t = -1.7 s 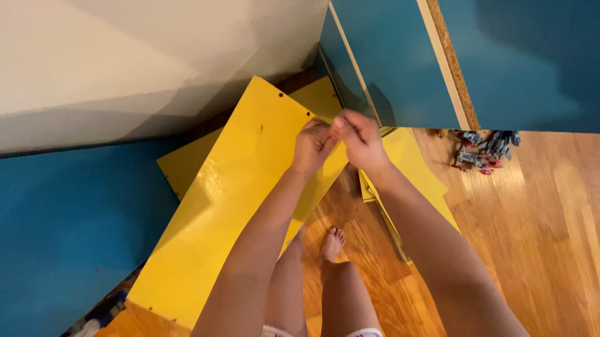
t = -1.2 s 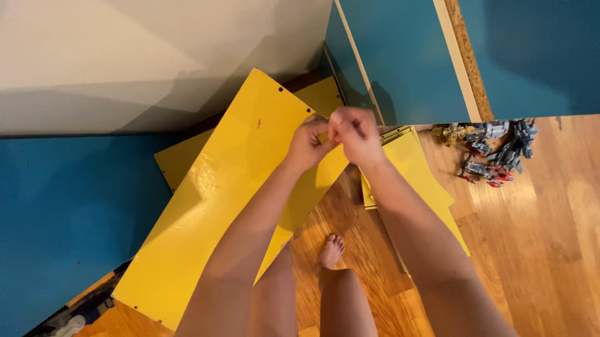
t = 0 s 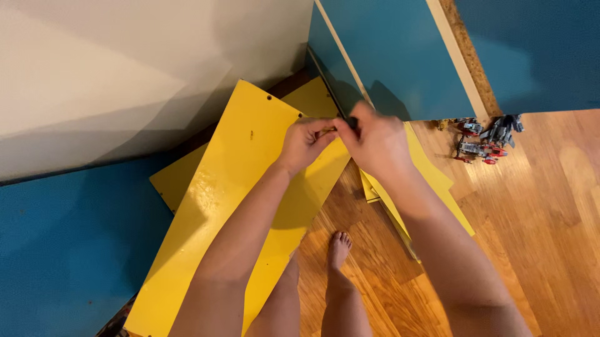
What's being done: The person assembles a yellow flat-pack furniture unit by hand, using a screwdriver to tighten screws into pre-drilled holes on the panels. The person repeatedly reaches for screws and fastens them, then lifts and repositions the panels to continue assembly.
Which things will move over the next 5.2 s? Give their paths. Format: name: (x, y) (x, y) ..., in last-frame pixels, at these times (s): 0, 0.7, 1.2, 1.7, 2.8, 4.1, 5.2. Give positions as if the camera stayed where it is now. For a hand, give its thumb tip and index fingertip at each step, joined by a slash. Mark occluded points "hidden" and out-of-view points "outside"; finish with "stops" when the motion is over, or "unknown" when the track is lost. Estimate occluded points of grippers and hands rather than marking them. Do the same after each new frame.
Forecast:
black-handled screwdriver: (350, 124) (346, 117) (338, 129) (334, 127) (335, 125) (334, 126) (342, 127)
left hand: (335, 135)/(335, 124) (339, 130)/(343, 126) (338, 138)/(341, 127) (342, 133)/(342, 122) (347, 131)/(336, 119) (340, 132)/(340, 126) (349, 128)/(343, 118)
right hand: (336, 121)/(356, 124) (338, 127)/(360, 115) (346, 138)/(345, 127) (340, 136)/(336, 122) (352, 134)/(338, 124) (357, 140)/(339, 124) (344, 131)/(344, 122)

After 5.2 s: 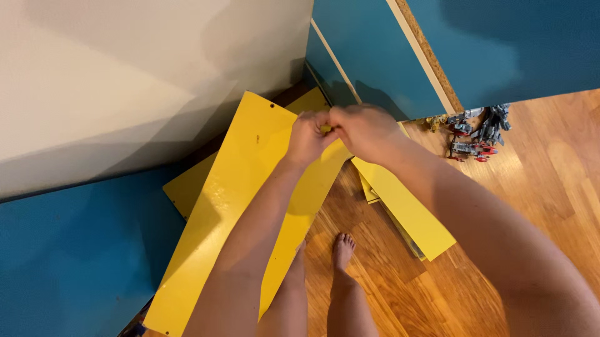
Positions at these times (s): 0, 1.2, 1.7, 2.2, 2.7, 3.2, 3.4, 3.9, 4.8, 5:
right hand: (337, 133)/(337, 124) (337, 129)/(348, 119) (338, 133)/(346, 114) (341, 137)/(338, 129) (340, 133)/(341, 123) (337, 125)/(347, 116) (339, 136)/(339, 123) (340, 135)/(341, 126) (335, 106)/(331, 110) (347, 101)/(337, 114)

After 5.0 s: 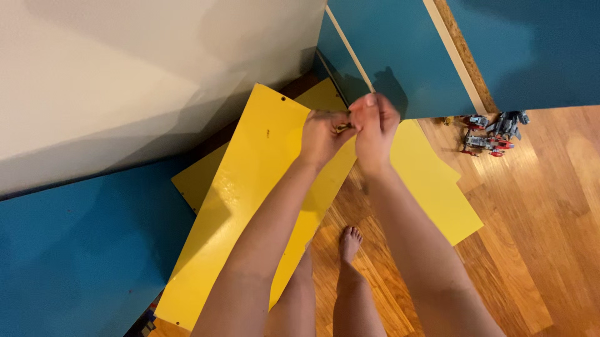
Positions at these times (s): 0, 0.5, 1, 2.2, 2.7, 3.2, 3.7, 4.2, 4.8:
right hand: (370, 95)/(356, 108) (356, 112)/(350, 118) (364, 106)/(355, 123) (355, 103)/(350, 122) (365, 99)/(356, 122) (360, 113)/(353, 121) (357, 114)/(351, 115) (356, 111)/(349, 116) (356, 114)/(353, 113)

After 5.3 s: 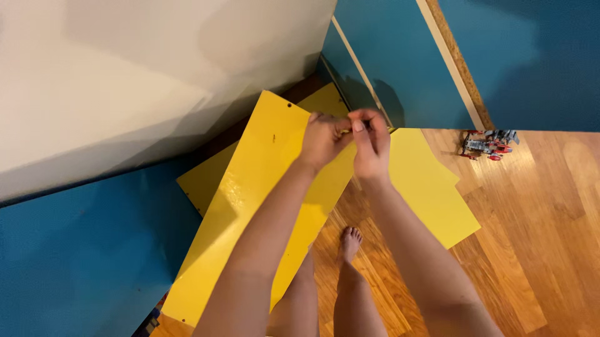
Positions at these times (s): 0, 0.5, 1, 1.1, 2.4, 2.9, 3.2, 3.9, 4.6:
black-handled screwdriver: (350, 130) (358, 125) (362, 122) (365, 122) (362, 131) stops
right hand: (359, 125)/(356, 122) (368, 112)/(362, 114) (349, 119)/(354, 113) (349, 125)/(368, 118) (377, 140)/(377, 135) (380, 144)/(382, 145) (365, 136)/(376, 137) (373, 137)/(377, 137) (365, 135)/(367, 135)

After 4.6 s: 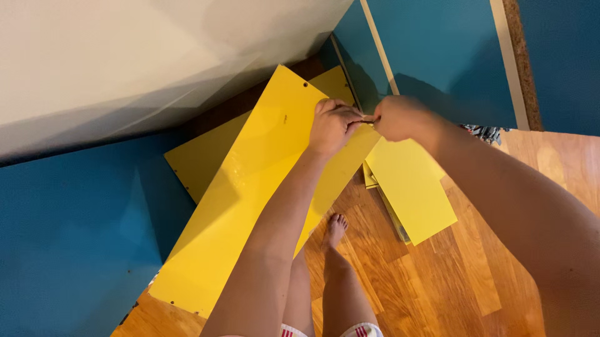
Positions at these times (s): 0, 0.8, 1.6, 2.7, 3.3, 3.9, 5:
black-handled screwdriver: (374, 121) (368, 118) (367, 121) (369, 126) (368, 118) (363, 122) (391, 133)
right hand: (377, 126)/(378, 126) (384, 135)/(376, 124) (373, 138)/(376, 133) (372, 133)/(372, 122) (379, 140)/(372, 127) (381, 132)/(374, 118) (387, 137)/(393, 129)

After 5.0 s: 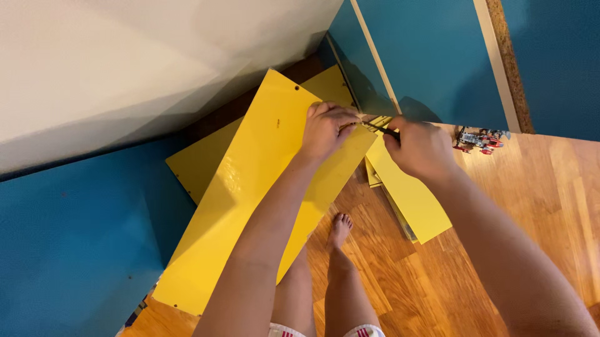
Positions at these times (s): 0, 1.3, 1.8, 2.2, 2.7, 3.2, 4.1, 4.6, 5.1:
black-handled screwdriver: (388, 132) (377, 130) (371, 126) (358, 119) stops
right hand: (385, 136)/(391, 129) (383, 137)/(381, 129) (377, 132)/(375, 125) (365, 133)/(361, 123) (369, 137)/(363, 128) (378, 131)/(362, 122) (365, 130)/(350, 118) (363, 137)/(346, 133) (357, 139)/(340, 129)

